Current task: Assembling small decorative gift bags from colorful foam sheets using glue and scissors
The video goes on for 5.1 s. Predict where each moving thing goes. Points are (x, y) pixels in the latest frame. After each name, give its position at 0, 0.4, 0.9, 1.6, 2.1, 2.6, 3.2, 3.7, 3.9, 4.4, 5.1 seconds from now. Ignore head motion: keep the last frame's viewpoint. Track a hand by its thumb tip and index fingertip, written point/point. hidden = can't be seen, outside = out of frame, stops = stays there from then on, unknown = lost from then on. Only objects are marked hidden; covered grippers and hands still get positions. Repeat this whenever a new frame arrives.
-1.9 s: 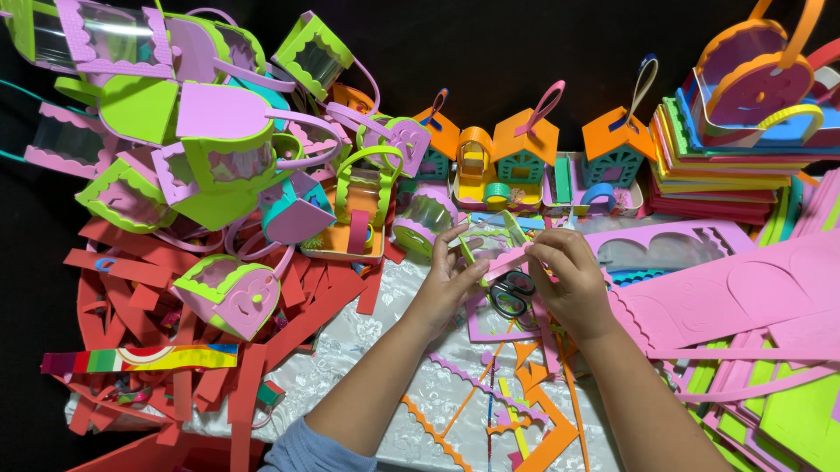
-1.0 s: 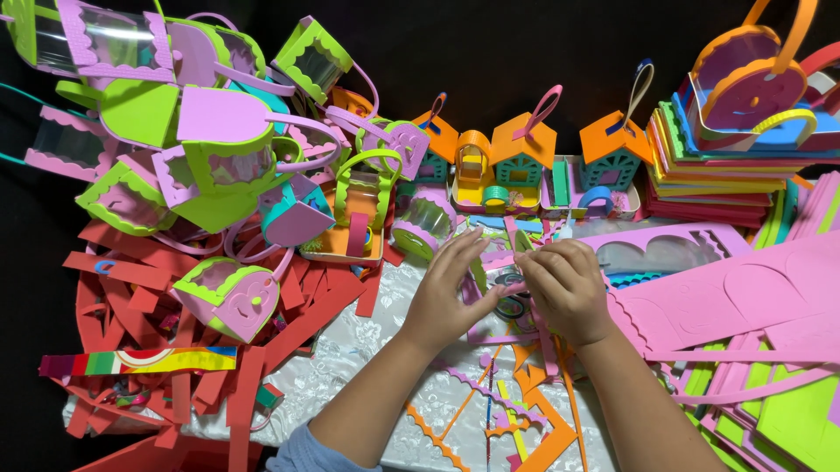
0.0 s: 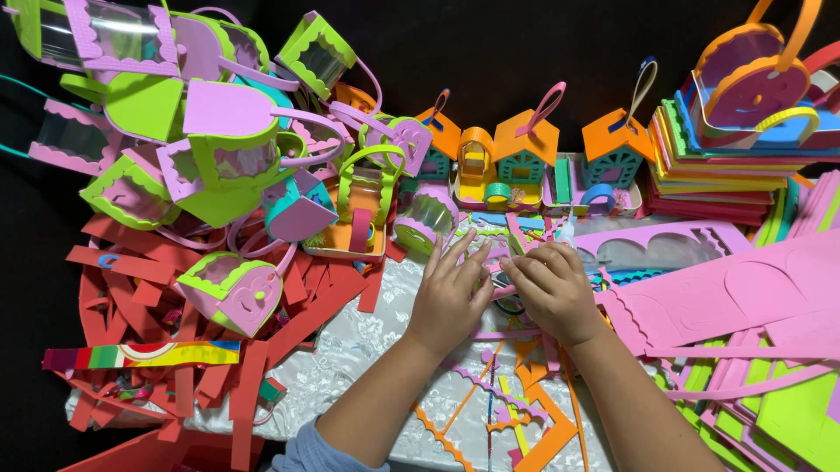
green foam gift bag with clear window: (497, 253) (498, 252) (497, 252) (499, 255) (486, 243) (461, 239) (452, 234) (455, 230) (455, 230) (454, 228) (437, 216)
small black-handled scissors: (507, 299) (507, 299) (507, 299) (507, 299) (507, 299) (505, 293) (526, 251) (526, 263) (525, 263) (529, 265) (520, 262)
left hand: (490, 275)/(488, 275) (491, 276)/(492, 270) (493, 277)/(488, 285) (495, 270)/(459, 225) (499, 283)/(449, 216) (485, 287)/(410, 224) (473, 285)/(406, 210) (463, 276)/(400, 191) (464, 276)/(405, 192) (465, 278)/(406, 195) (436, 253)/(391, 187)
right hand: (511, 267)/(504, 265) (507, 268)/(500, 265) (511, 265)/(506, 262) (529, 269)/(521, 269) (541, 259)/(559, 244) (506, 295)/(511, 285) (532, 262)/(528, 245) (512, 289)/(524, 270) (510, 288)/(524, 272) (516, 288)/(532, 280) (525, 276)/(530, 267)

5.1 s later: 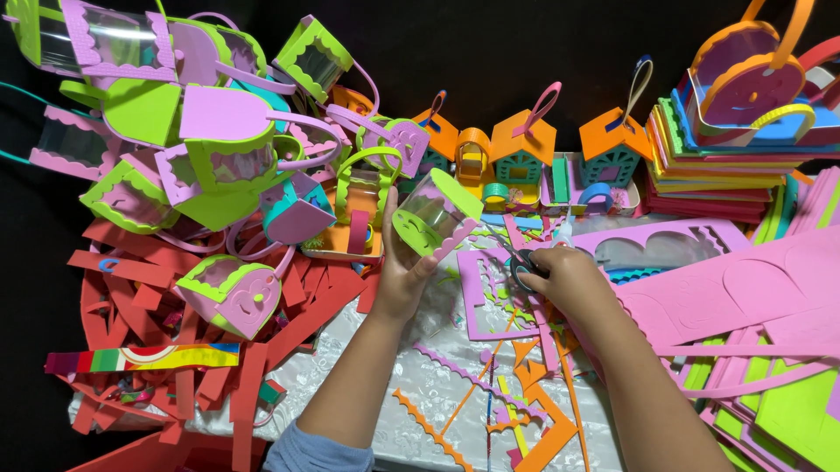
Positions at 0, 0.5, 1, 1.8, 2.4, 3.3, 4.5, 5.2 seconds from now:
green foam gift bag with clear window: (436, 218) (459, 229) (519, 245) (452, 233) (453, 239) (460, 246) (513, 273) (498, 272)
pink scalloped foam strip: hidden hidden hidden hidden hidden (543, 255) (551, 227) (568, 242)
left hand: (435, 254)/(390, 189) (457, 276)/(412, 200) (493, 290)/(475, 227) (431, 248)/(422, 203) (431, 253)/(422, 203) (438, 260)/(431, 207) (518, 318)/(508, 269) (493, 291)/(488, 241)
right hand: (525, 276)/(529, 267) (531, 256)/(530, 250) (546, 241)/(550, 246) (525, 265)/(539, 263) (530, 286)/(540, 279) (542, 262)/(542, 253) (604, 220)/(595, 213) (621, 221)/(612, 221)

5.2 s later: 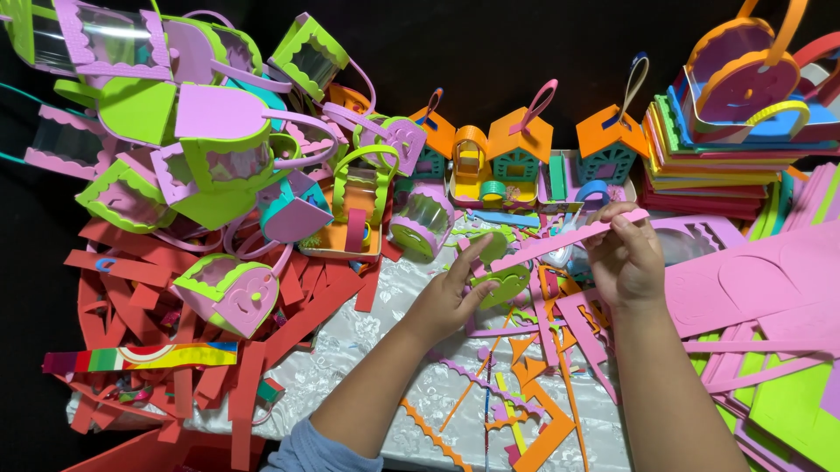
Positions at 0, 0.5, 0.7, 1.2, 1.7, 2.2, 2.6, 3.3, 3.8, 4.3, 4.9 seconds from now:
green foam gift bag with clear window: (497, 269) (495, 268) (496, 268) (485, 268) (464, 258) (465, 256) (466, 254) (474, 249) (493, 240) (469, 250) (464, 248)
pink scalloped foam strip: (567, 239) (567, 240) (568, 240) (541, 238) (498, 272) (481, 267) (486, 257) (494, 233) (503, 222) (521, 197) (473, 259)
small white glue bottle: (558, 253) (558, 253) (558, 253) (558, 253) (558, 253) (558, 253) (558, 253) (558, 253) (558, 253) (569, 240) (576, 231)
left hand: (493, 287)/(487, 238) (496, 286)/(499, 259) (493, 284)/(497, 261) (462, 257)/(464, 246) (427, 238)/(432, 231) (426, 238)/(431, 233) (430, 239)/(433, 236) (439, 243)/(439, 239) (469, 256)/(466, 242) (454, 252)/(453, 240) (470, 265)/(476, 248)
right hand: (620, 217)/(611, 217) (614, 220)/(603, 218) (613, 220)/(602, 218) (588, 237)/(581, 231) (521, 313)/(513, 288) (494, 321)/(479, 284) (493, 302)/(481, 277) (491, 284)/(502, 268) (521, 260)/(534, 258) (546, 240)/(552, 234) (526, 249)/(536, 238)

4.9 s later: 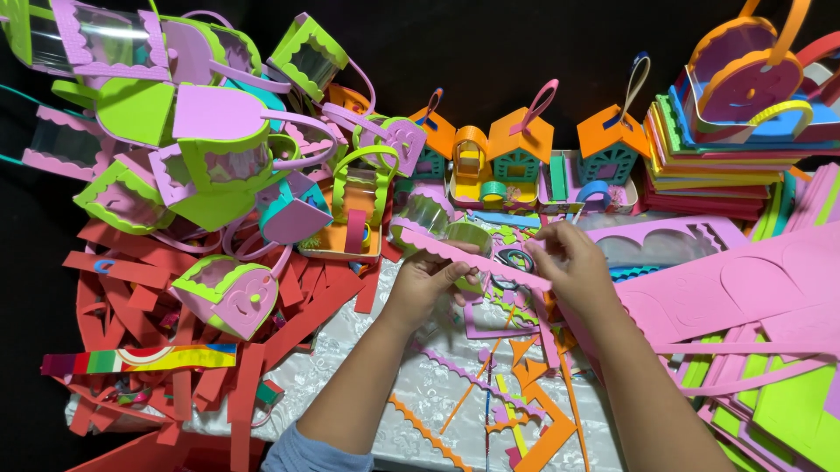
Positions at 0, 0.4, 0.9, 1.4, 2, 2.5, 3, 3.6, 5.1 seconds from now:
pink scalloped foam strip: (472, 260) (486, 265) (518, 288) (518, 288) (498, 291) (499, 292) (499, 292) (497, 290) (499, 274)
small white glue bottle: (575, 231) (579, 228) (572, 218) (557, 259) (529, 276) (529, 276) (531, 275) (536, 273) (571, 260)
left hand: (469, 266)/(475, 249) (477, 275)/(482, 257) (507, 297)/(513, 273) (515, 298)/(519, 279) (517, 298)/(513, 286) (520, 306)/(516, 293) (518, 302)/(515, 288) (515, 300)/(513, 289) (499, 288)/(499, 265)
right hand: (525, 250)/(536, 239) (541, 250)/(563, 235) (576, 228)/(587, 206) (553, 261)/(547, 247) (531, 275)/(515, 270) (531, 273)/(515, 272) (533, 272)/(516, 270) (536, 271)/(519, 270) (568, 255)/(553, 255)

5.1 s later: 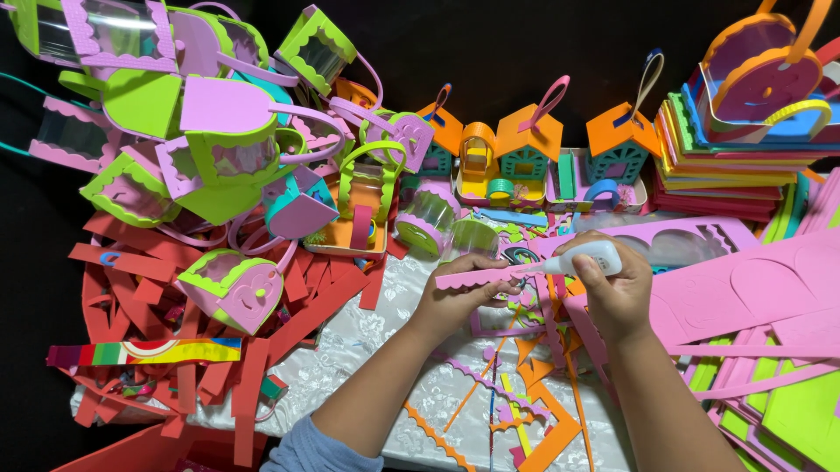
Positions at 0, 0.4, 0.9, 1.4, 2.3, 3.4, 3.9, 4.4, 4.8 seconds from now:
pink scalloped foam strip: (507, 273) (501, 269) (500, 263) (498, 262) (496, 260) (501, 272) (498, 281) (497, 285) (492, 290)
small white glue bottle: (585, 260) (599, 254) (608, 250) (616, 244) (625, 243) (581, 262) (561, 272) (555, 277) (543, 282)
left hand: (506, 286)/(507, 264) (497, 278)/(497, 257) (493, 276)/(494, 255) (491, 275)/(492, 253) (491, 274)/(491, 253) (499, 281)/(500, 261) (509, 291)/(510, 271) (508, 291)/(509, 273) (516, 300)/(515, 282)
right hand: (577, 255)/(562, 254) (597, 250)/(581, 249) (606, 246)/(594, 245) (614, 239)/(601, 237) (620, 233)/(612, 232) (577, 255)/(562, 255) (554, 264)/(539, 267) (547, 270)/(530, 272) (533, 274)/(519, 278)

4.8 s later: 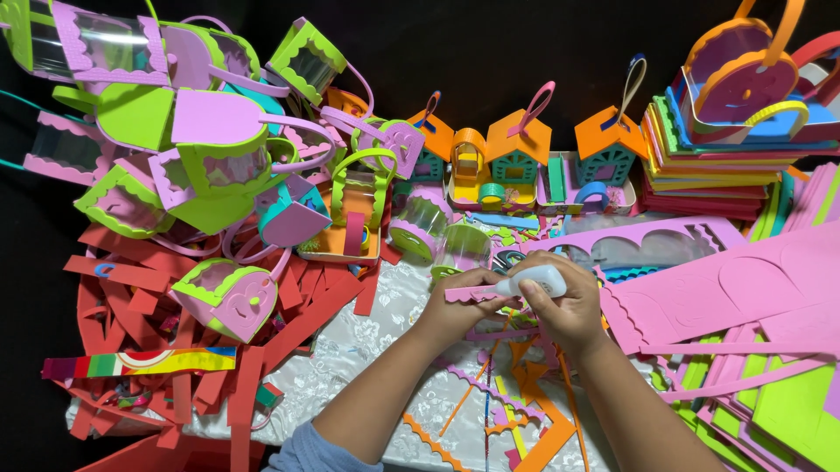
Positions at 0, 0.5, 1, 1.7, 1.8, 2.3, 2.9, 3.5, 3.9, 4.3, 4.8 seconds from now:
green foam gift bag with clear window: (463, 250) (463, 250) (463, 250) (463, 250) (459, 260) (487, 273) (493, 295) (509, 308) (513, 357) (516, 341) (460, 249)
pink scalloped foam strip: (486, 292) (497, 276) (484, 270) (494, 249) (495, 244) (521, 231) (529, 235) (536, 236) (544, 235) (547, 231) (537, 259)
small white glue bottle: (533, 283) (580, 238) (536, 242) hidden hidden hidden hidden hidden hidden hidden hidden
left hand: (509, 302)/(507, 284) (495, 289)/(496, 269) (488, 279)/(490, 257) (447, 260)/(439, 225) (448, 256)/(435, 222) (492, 313)/(481, 249) (484, 333)/(484, 250) (484, 304)/(488, 248) (475, 396)/(528, 315) (514, 366)/(540, 325) (467, 281)/(466, 236)
right hand: (523, 276)/(510, 280) (566, 234)/(582, 226) (544, 245)/(548, 225) (512, 265)/(508, 257) (513, 262)/(507, 254) (531, 248)/(521, 245) (542, 252)/(531, 249) (546, 250)/(536, 251) (558, 247)/(549, 248) (559, 246)/(548, 244) (557, 268)/(546, 282)

